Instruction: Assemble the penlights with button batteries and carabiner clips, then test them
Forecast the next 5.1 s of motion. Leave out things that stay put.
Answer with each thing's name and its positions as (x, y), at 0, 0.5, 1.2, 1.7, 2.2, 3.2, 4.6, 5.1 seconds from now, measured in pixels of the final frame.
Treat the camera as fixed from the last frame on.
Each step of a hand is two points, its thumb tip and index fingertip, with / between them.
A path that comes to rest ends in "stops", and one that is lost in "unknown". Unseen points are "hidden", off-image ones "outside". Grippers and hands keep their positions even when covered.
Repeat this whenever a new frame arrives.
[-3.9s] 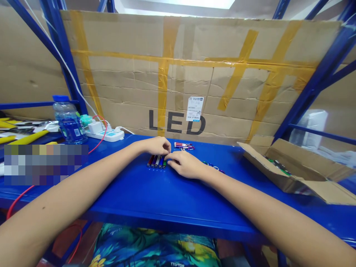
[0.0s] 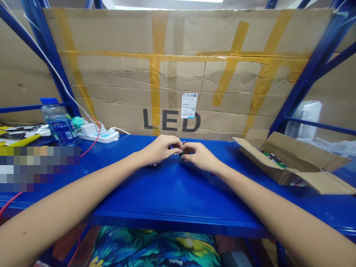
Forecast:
silver button battery: hidden hidden hidden (172, 147) (168, 148) (183, 150) hidden hidden
left hand: (180, 150)/(181, 151) (180, 154)/(183, 154) (171, 144)/(177, 145) (167, 146)/(173, 149) (165, 148)/(165, 151) (182, 151)/(184, 153) (171, 152)/(170, 155) (172, 148)/(172, 149)
right hand: (184, 157)/(181, 156) (183, 157)/(181, 155) (185, 159)/(184, 155) (186, 159)/(186, 156) (184, 164)/(181, 163) (184, 159)/(184, 156) stops

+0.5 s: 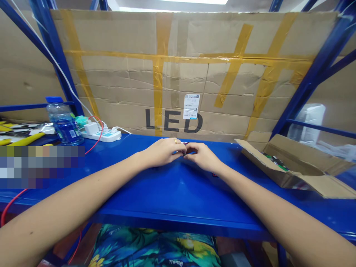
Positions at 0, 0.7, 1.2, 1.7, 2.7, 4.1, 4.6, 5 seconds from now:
silver button battery: (172, 152) (172, 152) (172, 152) (172, 152) hidden (174, 152) (176, 147) (185, 150)
silver button battery: hidden hidden (174, 147) (170, 148) (185, 150) hidden hidden hidden
left hand: (182, 154)/(185, 154) (173, 144)/(179, 146) (169, 146)/(174, 150) (167, 148)/(166, 151) (185, 151)/(186, 154) (173, 152)/(172, 155) (174, 149)/(174, 150) (183, 151)/(186, 153)
right hand: (185, 157)/(183, 155) (186, 160)/(186, 156) (188, 160)/(188, 157) (186, 165)/(183, 163) (186, 160)/(185, 156) (186, 162)/(184, 159) (186, 159)/(185, 157) (184, 159)/(185, 156)

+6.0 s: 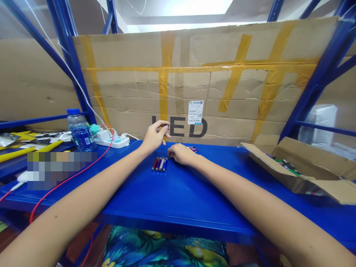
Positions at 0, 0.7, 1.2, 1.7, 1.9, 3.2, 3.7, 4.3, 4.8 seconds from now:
green penlight: (165, 131) (184, 146) (186, 149) hidden hidden (184, 152) (185, 151) hidden hidden
small penlight end cap: (169, 156) (190, 146) (189, 149) stops
left hand: (170, 126)/(170, 125) (187, 148)/(190, 144) (185, 146)/(186, 152) (187, 147)/(188, 151) (186, 150)/(186, 154) (187, 153)/(187, 155) (186, 151)/(187, 153) stops
right hand: (174, 156)/(169, 159) (192, 148)/(192, 151) (190, 150)/(191, 156) (190, 149)/(193, 153) (190, 151)/(193, 156) (192, 152)/(194, 157) (193, 150)/(196, 156) (193, 149)/(196, 156) (190, 151)/(195, 155)

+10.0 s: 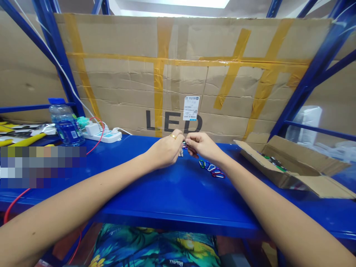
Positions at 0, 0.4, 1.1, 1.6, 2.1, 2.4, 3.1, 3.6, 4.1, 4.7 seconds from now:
green penlight: (182, 144) (182, 144) (171, 135) (168, 136) (169, 135) (171, 136) (176, 140) (177, 143) stops
green carabiner clip: (202, 164) (202, 164) (202, 164) (199, 163) (188, 149) (187, 150) (184, 144) stops
left hand: (182, 144)/(182, 143) (181, 145)/(178, 145) (175, 137)/(177, 135) (174, 134)/(173, 139) (175, 134)/(174, 139) (177, 136)/(177, 139) (177, 141)/(180, 142) (181, 145)/(180, 141) (181, 144)/(181, 145) (180, 144)/(180, 145)
right hand: (185, 141)/(189, 146) (186, 142)/(188, 148) (189, 144)/(196, 148) (197, 163)/(198, 163) (188, 153)/(191, 154) (182, 145)/(187, 147) (183, 142)/(186, 143) (187, 140)/(186, 143) (188, 140)/(183, 144) (186, 142)/(182, 145)

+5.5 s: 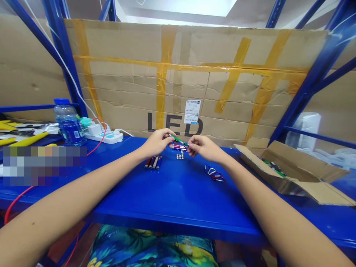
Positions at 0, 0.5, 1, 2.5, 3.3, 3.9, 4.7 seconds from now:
green penlight: (177, 139) (182, 145) (183, 146) (180, 146) (179, 147) (181, 147) (184, 144)
green carabiner clip: (190, 147) (191, 154) (196, 157) hidden hidden hidden hidden
left hand: (174, 138)/(176, 137) (184, 146)/(186, 146) (164, 118)/(182, 130) (165, 122)/(180, 135) stops
right hand: (189, 145)/(189, 146) (185, 149)/(185, 154) (184, 149)/(189, 153) (183, 149)/(185, 156) (183, 151)/(185, 157) (184, 148)/(185, 155) (189, 144)/(187, 149)

